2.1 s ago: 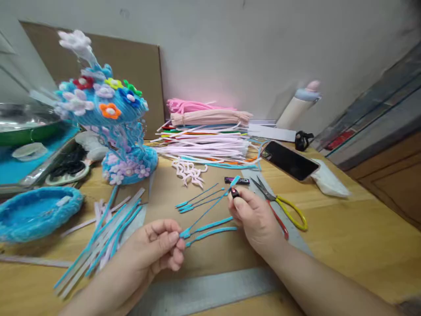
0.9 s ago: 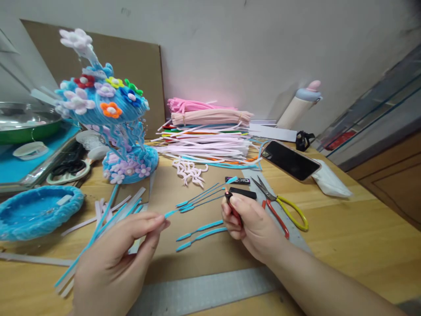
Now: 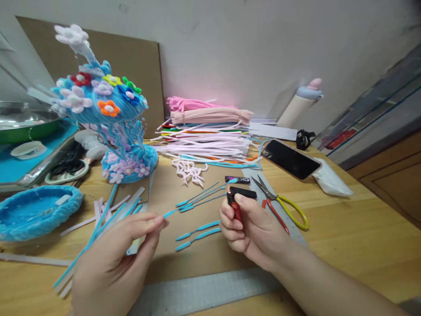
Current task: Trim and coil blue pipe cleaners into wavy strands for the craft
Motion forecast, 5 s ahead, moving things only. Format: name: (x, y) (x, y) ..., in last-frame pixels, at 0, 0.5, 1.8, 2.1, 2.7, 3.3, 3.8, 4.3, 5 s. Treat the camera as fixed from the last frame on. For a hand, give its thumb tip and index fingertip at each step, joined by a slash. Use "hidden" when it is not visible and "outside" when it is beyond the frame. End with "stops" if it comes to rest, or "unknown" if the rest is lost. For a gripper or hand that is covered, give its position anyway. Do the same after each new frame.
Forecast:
red patterned lighter: (236, 210) (236, 210) (271, 169) (247, 187) (246, 183) (240, 209) stops
plain black lighter: (244, 193) (244, 193) (244, 193) (244, 193) (241, 181) (240, 185) (244, 186) stops
white-handled scissors: (73, 172) (73, 172) (73, 172) (73, 172) (73, 172) (73, 172) (73, 172) (76, 162) (59, 161)
thin trimmed blue pipe cleaner: (199, 197) (199, 198) (204, 205) (202, 209) stops
left hand: (155, 232)/(162, 225) (156, 233)/(161, 225) (181, 222)/(186, 218) (180, 221)/(181, 222) (182, 238)/(186, 241) (174, 230)/(174, 238) (156, 214)/(157, 214) (93, 166)/(86, 171) (63, 162)/(53, 170)
right hand: (234, 195)/(234, 218) (233, 195)/(232, 216) (254, 173)/(257, 172) (245, 196)/(243, 190) (237, 184)/(238, 185) (243, 213)/(239, 208) (245, 178)/(240, 181) (244, 179)/(239, 180) (241, 182)/(235, 182)

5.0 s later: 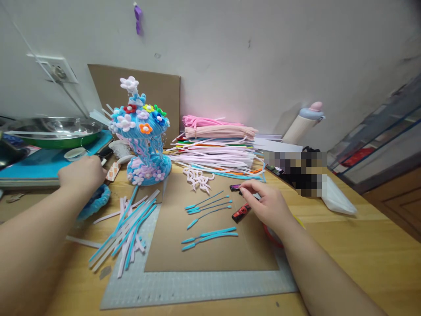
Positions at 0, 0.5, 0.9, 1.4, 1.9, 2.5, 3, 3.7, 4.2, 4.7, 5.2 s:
white-handled scissors: (102, 163) (94, 159) (142, 171) (245, 196) (267, 179) (264, 181) (261, 177) (253, 189) (254, 189) (251, 192) (227, 212)
thin trimmed blue pipe cleaner: (207, 214) (207, 214) (207, 214) (207, 214) (211, 206) (206, 206) stops
blue pipe cleaner: (209, 233) (209, 233) (209, 233) (209, 233) (209, 233) (210, 232) (206, 210) (216, 224) (215, 224) (214, 227) (201, 221)
left hand: (105, 164)/(96, 169) (92, 146)/(82, 158) unknown
right hand: (243, 190)/(238, 190) (241, 191)/(236, 191) (223, 227)/(225, 237) (230, 209)/(227, 204) (263, 173)/(262, 175) (259, 174)/(259, 176) (255, 181)/(248, 183) (233, 199)/(236, 195) (235, 199)/(237, 195) (230, 201)/(232, 198) (208, 228)/(214, 221)

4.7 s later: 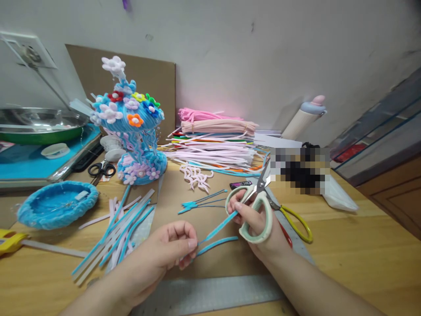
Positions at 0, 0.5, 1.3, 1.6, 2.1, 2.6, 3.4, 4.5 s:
white-handled scissors: (258, 193) (232, 216) (222, 217) (220, 226) (242, 215) (245, 210) (205, 255) (206, 250)
blue pipe cleaner: (216, 232) (201, 226) (204, 245) (207, 246) (219, 217) (219, 214) (189, 198) (175, 197)
left hand: (201, 239)/(196, 246) (183, 212)/(179, 209) (184, 222)/(180, 223) (190, 223)/(186, 213) (232, 259)/(222, 257) (223, 248)/(214, 254) (199, 234)/(189, 243) (185, 232)/(183, 226)
right hand: (233, 202)/(235, 199) (210, 234)/(215, 225) (216, 242)/(210, 240) (210, 258)/(208, 245) (216, 223)/(222, 219) (219, 215)/(222, 214) (190, 308)/(195, 267) (193, 276)/(215, 272)

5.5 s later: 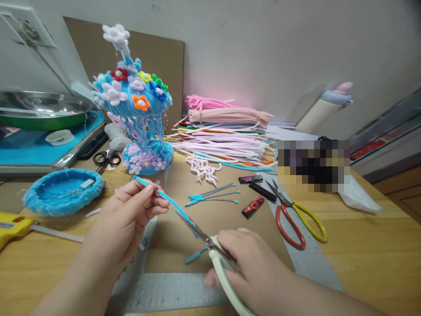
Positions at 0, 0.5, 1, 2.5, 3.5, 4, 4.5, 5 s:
blue pipe cleaner: (168, 199) (175, 204) (171, 200) (172, 203) (177, 207) (178, 209) (182, 212) (181, 210)
left hand: (164, 186)/(160, 188) (171, 194)/(168, 194) (164, 191)/(160, 190) (164, 192)/(164, 192) (171, 198)/(172, 198) (174, 201)/(174, 200) (182, 205)/(180, 203) (180, 204)/(177, 202)
right hand: (201, 276)/(224, 269) (200, 279)/(226, 261) (203, 273)/(226, 269) (203, 278)/(226, 272) (201, 283)/(230, 269) (203, 281)/(228, 259) (200, 273)/(227, 259) (201, 276)/(227, 265)

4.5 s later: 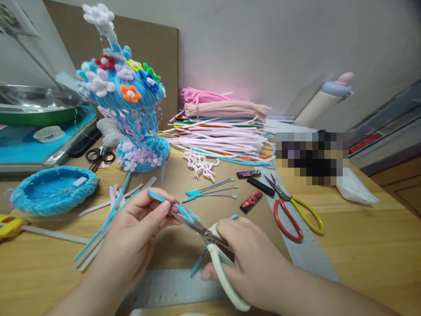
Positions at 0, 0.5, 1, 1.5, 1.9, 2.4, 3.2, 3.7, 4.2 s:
white-handled scissors: (211, 239) (212, 239) (213, 238) (214, 237) (214, 236) (213, 236) (229, 222) (232, 217) (231, 216)
blue pipe cleaner: (176, 209) (176, 207) (177, 207) (184, 216) (184, 215) (182, 212) (184, 213) (188, 212) (177, 201)
left hand: (176, 202)/(174, 200) (174, 200)/(171, 199) (173, 200)/(170, 199) (184, 208)/(178, 206) (188, 210)/(179, 207) (182, 206)/(175, 203) (173, 199)/(164, 199) (184, 204)/(180, 198) (172, 195)/(169, 194)
right hand: (197, 270)/(224, 255) (198, 273)/(225, 261) (200, 270)/(224, 262) (198, 274)/(223, 251) (199, 270)/(224, 250) (200, 268)/(226, 253) (215, 242)/(220, 238) (217, 246)/(221, 239) (223, 236)/(234, 223)

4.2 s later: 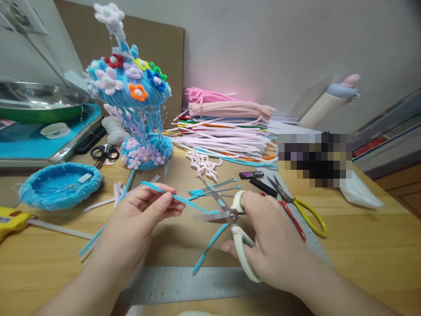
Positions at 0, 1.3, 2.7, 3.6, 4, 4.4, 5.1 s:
white-handled scissors: (234, 216) (222, 222) (220, 223) stops
blue pipe cleaner: (182, 199) (174, 196) (172, 196) (182, 204) stops
left hand: (176, 193)/(173, 192) (169, 188)/(166, 188) (173, 191)/(167, 191) (188, 203)/(179, 201) (187, 201)/(178, 198) (182, 198)/(177, 197) (185, 200)/(179, 199)
right hand: (226, 235)/(237, 222) (214, 240)/(236, 235) (211, 242)/(229, 236) (209, 248)/(232, 235) (209, 249)/(233, 238) (211, 244)/(233, 239) (209, 245)/(229, 232)

